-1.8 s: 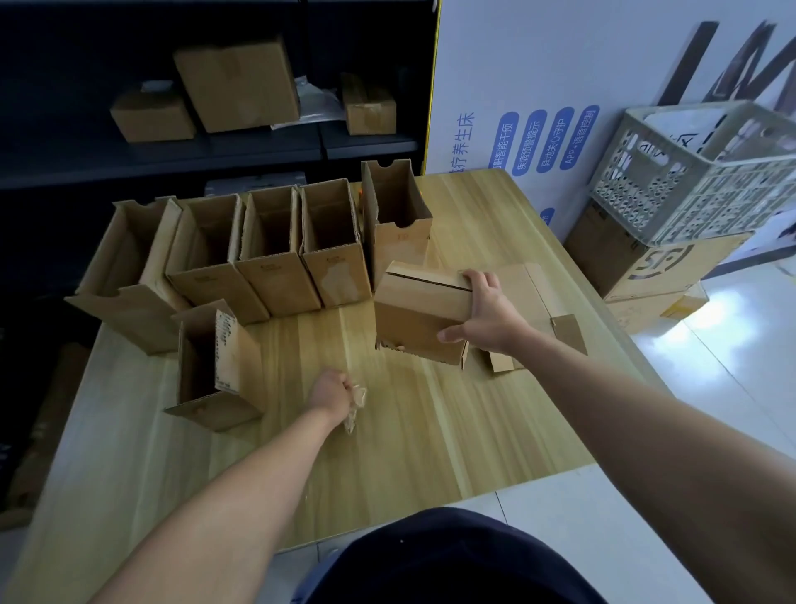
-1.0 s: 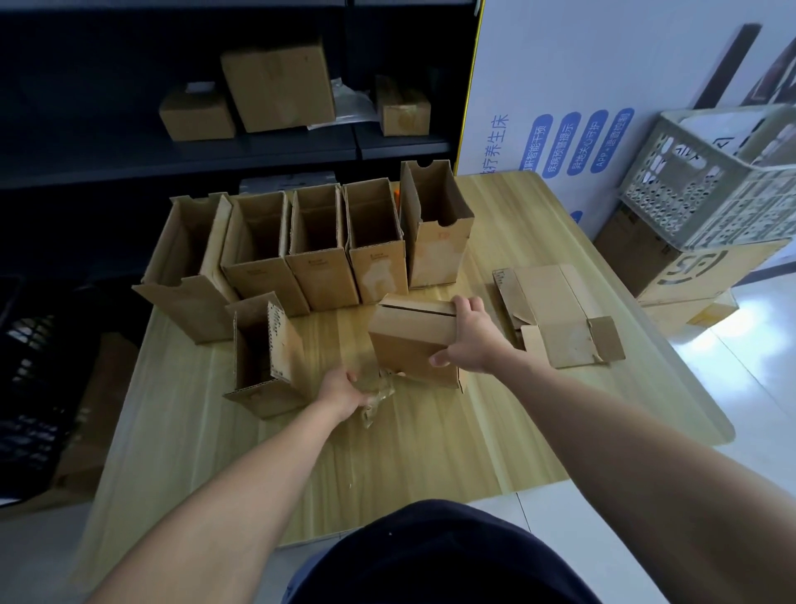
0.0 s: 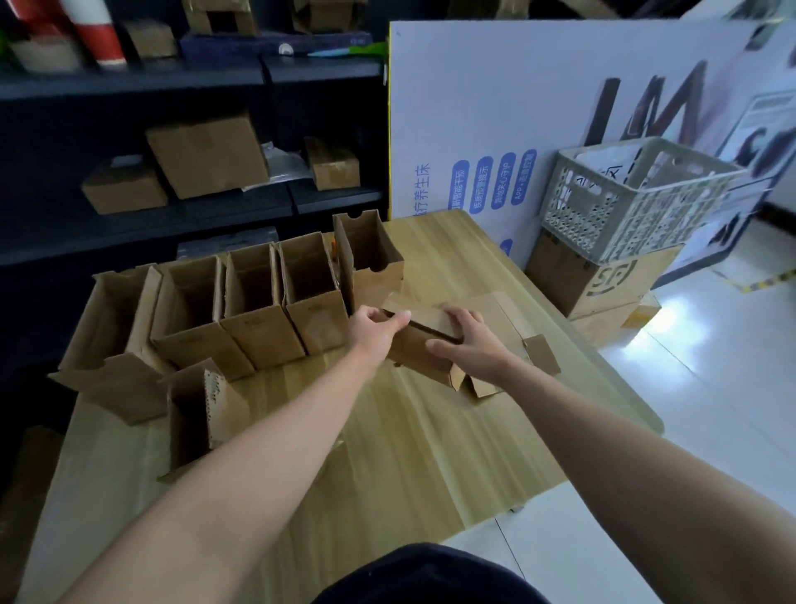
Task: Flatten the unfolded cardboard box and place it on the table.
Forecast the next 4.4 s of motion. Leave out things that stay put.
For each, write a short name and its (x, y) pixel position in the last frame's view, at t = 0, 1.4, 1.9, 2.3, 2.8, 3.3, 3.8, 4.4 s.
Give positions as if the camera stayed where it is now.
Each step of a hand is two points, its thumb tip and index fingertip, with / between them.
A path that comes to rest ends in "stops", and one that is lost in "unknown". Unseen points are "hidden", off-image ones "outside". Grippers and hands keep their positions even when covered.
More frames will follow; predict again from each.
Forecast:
small brown cardboard box: (423, 342) (454, 320) (449, 319) (479, 334) (482, 342) (511, 333) (509, 345) (528, 366)
left hand: (407, 311)/(388, 318) (408, 284)/(406, 289) (431, 309)/(397, 304) (443, 301)/(434, 311) (452, 342)/(439, 337) (481, 336)/(451, 326) (478, 354)/(448, 336) (498, 376)/(467, 358)
right hand: (424, 342)/(444, 306) (502, 337)/(478, 315) (490, 314)/(501, 322) (514, 311)/(525, 320) (521, 331)/(530, 339) (539, 330)/(551, 341) (530, 358)/(544, 359) (539, 363)/(562, 365)

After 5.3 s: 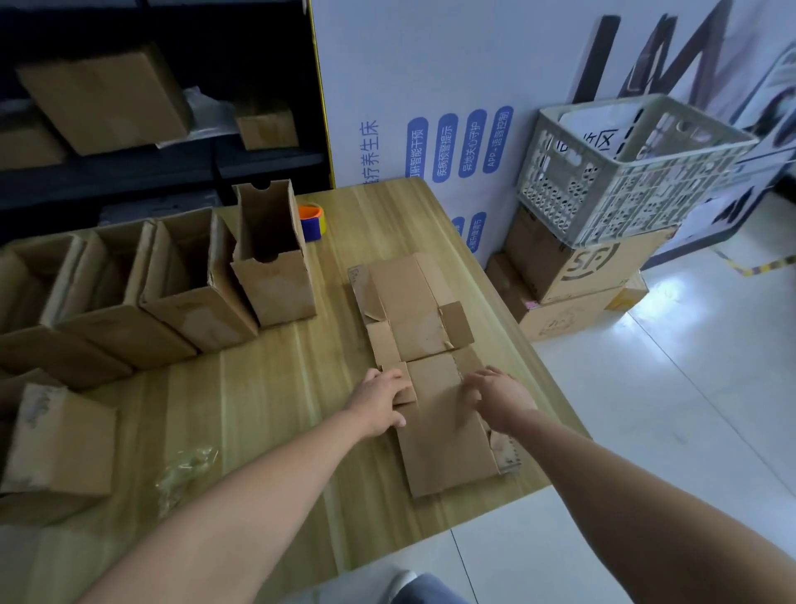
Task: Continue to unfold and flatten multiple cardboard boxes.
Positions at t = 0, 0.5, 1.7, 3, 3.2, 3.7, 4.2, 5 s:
small brown cardboard box: (444, 421) (346, 441) stops
small cardboard box with printed flap: (52, 448) (52, 448) (256, 353) (401, 446) (404, 453) (405, 460) stops
left hand: (405, 417)/(409, 378) (222, 349)/(233, 327) (152, 377)/(155, 337) (368, 461)/(358, 421) (380, 467)/(373, 419) (386, 448)/(387, 432) (378, 434)/(382, 432) (371, 437)/(382, 437)
right hand: (478, 394)/(462, 372) (260, 361)/(261, 333) (242, 342)/(246, 338) (374, 462)/(420, 394) (386, 482)/(428, 405) (391, 488)/(429, 412) (387, 493)/(429, 417) (382, 499)/(428, 421)

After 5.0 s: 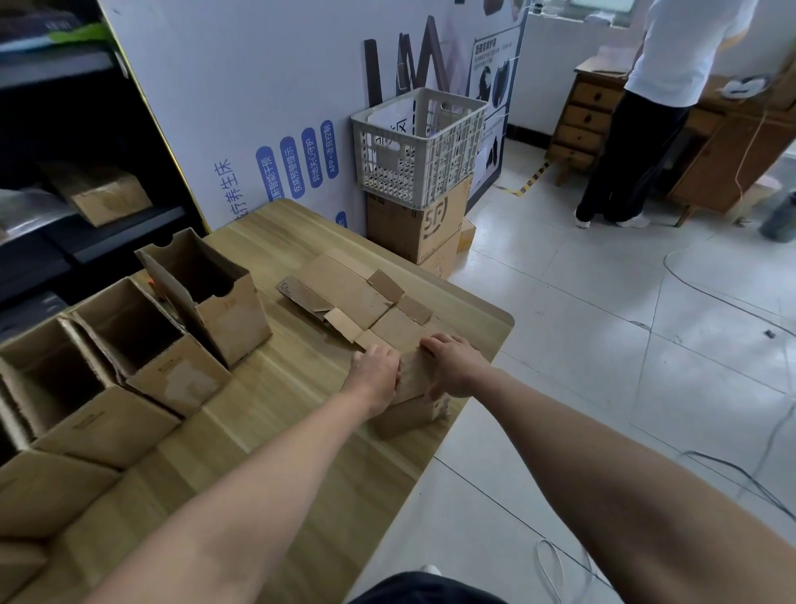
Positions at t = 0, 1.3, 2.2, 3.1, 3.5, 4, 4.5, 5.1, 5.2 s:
small cardboard box with printed flap: (412, 390) (361, 387) (364, 390) (368, 390) (367, 390) (368, 391) (360, 393) (347, 378) (345, 389)
left hand: (392, 365)/(398, 363) (329, 372)/(338, 407) (339, 366)/(344, 369) (353, 353)/(355, 356) (355, 359)/(362, 353) (362, 363)/(364, 360) (349, 409)/(351, 358) (280, 341)/(276, 362) (300, 338)/(293, 345)
right hand: (422, 397)/(419, 337) (375, 366)/(378, 356) (372, 393)/(375, 341) (370, 395)/(370, 347) (370, 394)/(370, 347) (370, 395)/(369, 348) (363, 387)/(367, 334) (344, 331)/(351, 340) (347, 338)/(358, 347)

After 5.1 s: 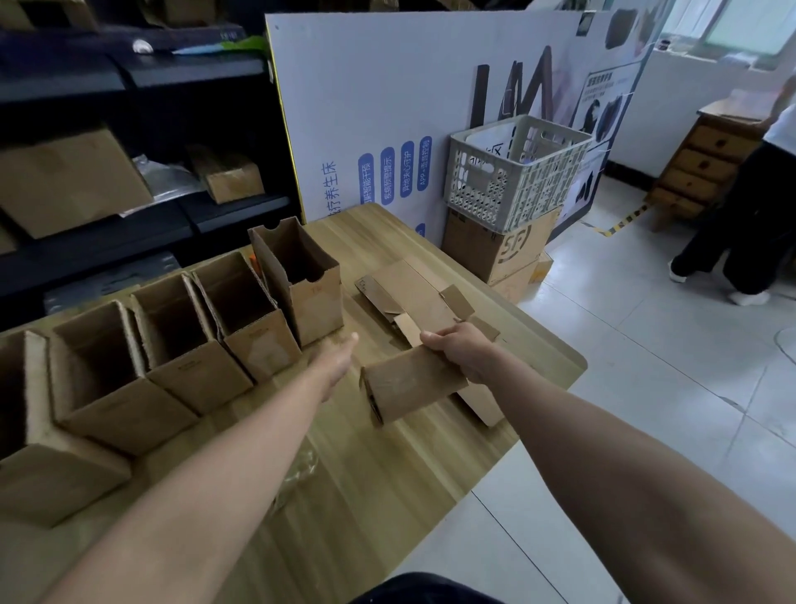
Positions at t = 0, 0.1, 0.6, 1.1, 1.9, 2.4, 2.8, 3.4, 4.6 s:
small cardboard box with printed flap: (412, 382) (406, 392) (406, 408) stops
left hand: (357, 333)/(347, 352) (376, 334)/(368, 340) (397, 386)/(398, 372) (399, 373)/(406, 372) (407, 375)/(405, 375) (411, 378)/(408, 371) (412, 376)/(408, 371) (414, 379)/(406, 373) (406, 381)/(402, 383)
right hand: (418, 337)/(422, 347) (418, 344)/(425, 355) (415, 401)/(414, 354) (413, 401)/(415, 355) (413, 401)/(415, 357) (414, 402)/(413, 360) (413, 402)/(413, 361) (415, 403)/(419, 358) (414, 403)/(419, 360)

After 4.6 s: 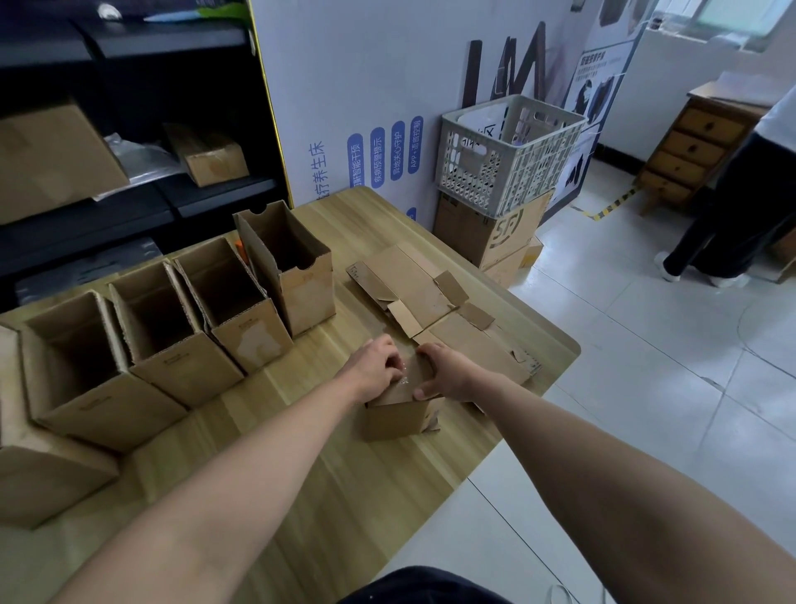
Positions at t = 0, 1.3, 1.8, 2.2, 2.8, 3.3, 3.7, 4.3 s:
left hand: (402, 371)/(399, 373) (375, 363)/(375, 337) (379, 361)/(388, 361) (410, 370)/(401, 364) (407, 367)/(400, 370) (401, 379)/(396, 353) (397, 401)/(393, 358) (399, 407)/(396, 359)
right hand: (411, 393)/(415, 349) (412, 393)/(415, 349) (412, 392)/(416, 349) (412, 393)/(416, 349) (412, 399)/(418, 353) (411, 386)/(438, 349) (416, 352)/(425, 338) (413, 351)/(416, 336)

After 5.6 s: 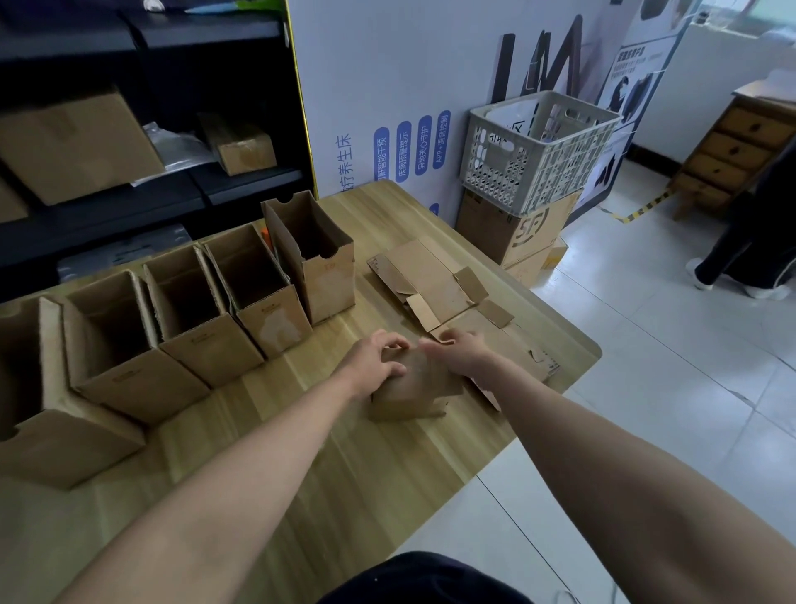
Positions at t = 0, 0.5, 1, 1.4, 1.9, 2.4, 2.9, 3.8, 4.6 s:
left hand: (405, 371)/(411, 351) (405, 351)/(404, 353) (397, 351)/(396, 351) (389, 348)/(388, 357) (376, 354)/(374, 358) (377, 351)/(377, 358) (377, 348)/(379, 349) (385, 351)/(391, 347) (389, 364)/(396, 369)
right hand: (417, 343)/(436, 343) (420, 387)/(425, 347) stops

